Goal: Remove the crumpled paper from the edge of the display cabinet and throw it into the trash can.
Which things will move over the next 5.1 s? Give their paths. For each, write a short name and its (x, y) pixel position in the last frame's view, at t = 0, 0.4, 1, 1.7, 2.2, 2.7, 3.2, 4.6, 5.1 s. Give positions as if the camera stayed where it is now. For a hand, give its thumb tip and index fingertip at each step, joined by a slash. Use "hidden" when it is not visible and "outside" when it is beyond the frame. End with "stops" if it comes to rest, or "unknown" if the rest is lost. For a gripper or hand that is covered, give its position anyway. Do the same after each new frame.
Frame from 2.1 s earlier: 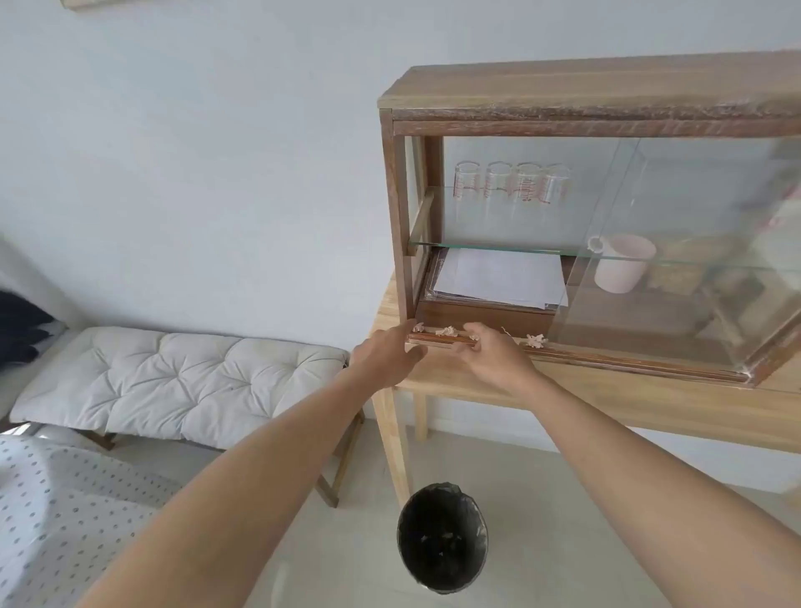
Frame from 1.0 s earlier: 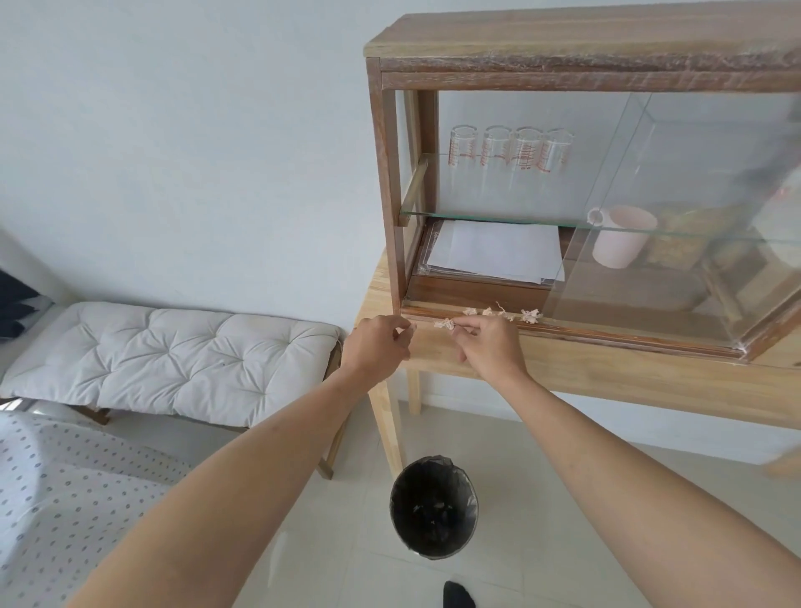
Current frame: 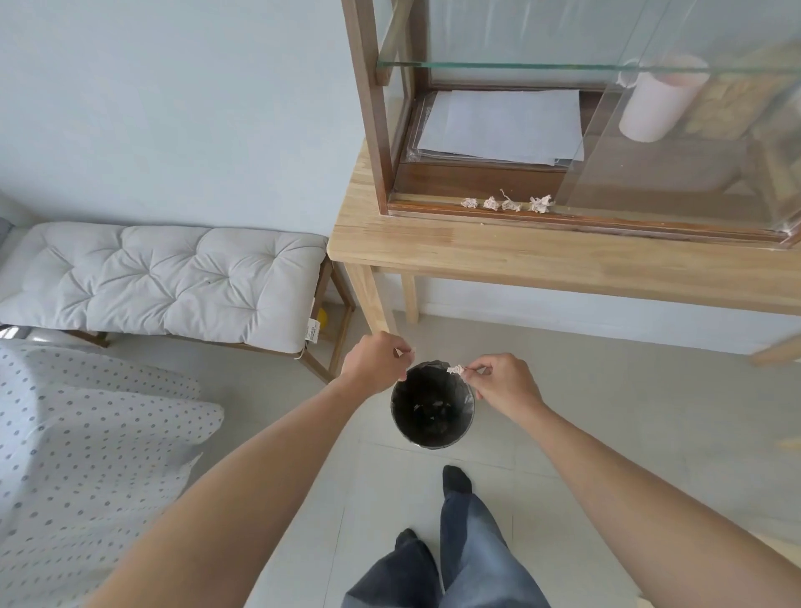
small crumpled paper scrap: (399, 352) (427, 390) hidden hidden hidden hidden hidden hidden hidden
small crumpled paper scrap: (456, 370) (443, 400) hidden hidden hidden hidden hidden hidden hidden
small crumpled paper scrap: (469, 203) (469, 203) (469, 203) (469, 203) (472, 201) (425, 237) (401, 308) hidden hidden
small crumpled paper scrap: (491, 203) (491, 203) (491, 203) (491, 203) (495, 201) (486, 245) (459, 328) hidden hidden
left hand: (408, 351)/(410, 354) (417, 344)/(413, 334) (427, 280)/(420, 269) (472, 199)/(470, 188) (469, 198)/(466, 202) (441, 238)/(438, 243) (410, 309)/(410, 314) (409, 296)/(409, 287) (439, 248)/(441, 238)
right hand: (463, 370)/(463, 378) (469, 359)/(470, 351) (486, 295)/(484, 289) (491, 202)/(494, 191) (494, 204)/(489, 207) (483, 249)/(480, 256) (457, 328)/(459, 338) (484, 312)/(487, 308) (530, 254)/(530, 254)

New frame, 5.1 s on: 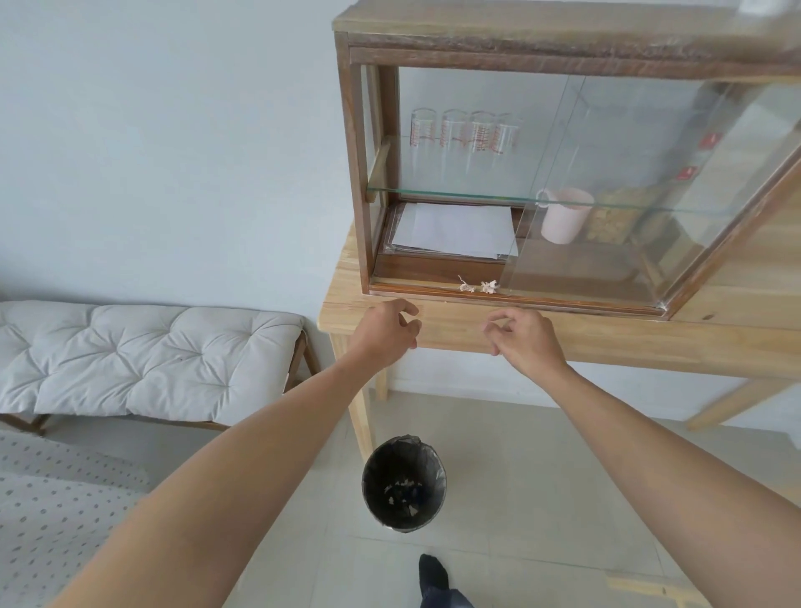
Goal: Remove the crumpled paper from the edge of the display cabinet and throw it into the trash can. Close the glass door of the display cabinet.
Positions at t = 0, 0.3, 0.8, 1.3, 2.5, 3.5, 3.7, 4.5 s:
small crumpled paper scrap: (467, 287) (467, 287) (467, 284) (468, 286) (386, 408) hidden hidden hidden
small crumpled paper scrap: (488, 287) (488, 287) (489, 286) (488, 290) (429, 416) hidden hidden hidden
left hand: (412, 319)/(414, 312) (439, 301)/(439, 295) (460, 288)/(461, 276) (462, 286)/(466, 285) (386, 407)/(389, 404) (378, 400)/(380, 388) (379, 386)/(383, 373) (397, 274)/(354, 215)
right hand: (484, 323)/(484, 323) (484, 295)/(484, 295) (488, 285)/(486, 271) (493, 287)/(487, 289) (430, 414)/(427, 415) (448, 409)/(449, 404) (465, 395)/(464, 391) (571, 259)/(573, 189)

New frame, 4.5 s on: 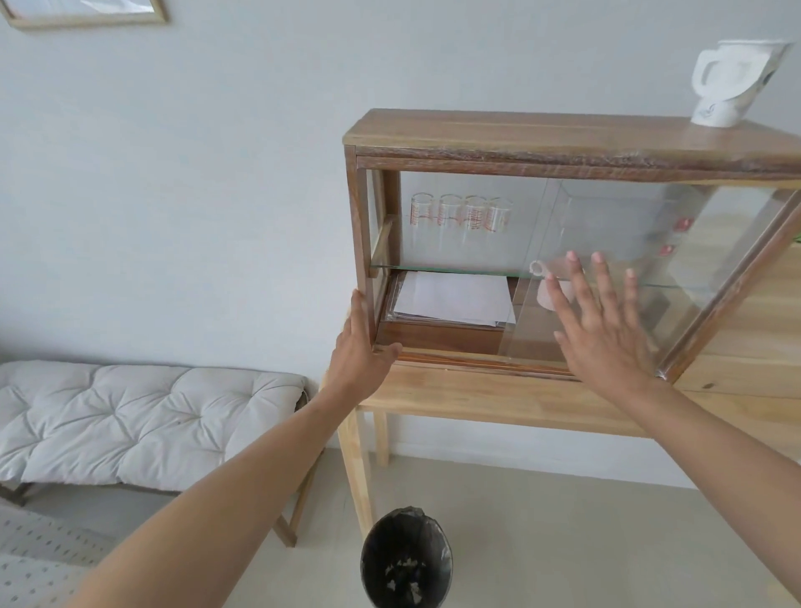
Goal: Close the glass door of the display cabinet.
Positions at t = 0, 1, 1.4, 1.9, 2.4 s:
sliding glass cabinet door: (626, 278) (529, 270) (490, 268) (472, 267) (469, 271)
left hand: (398, 345)/(358, 290) (393, 348)/(355, 289) (391, 352)/(355, 299) (387, 357)/(359, 305) (373, 366)/(363, 310)
right hand: (566, 331)/(562, 269) (470, 314)/(451, 254) (437, 313)/(416, 252) (411, 314)/(387, 250) (426, 311)/(405, 264)

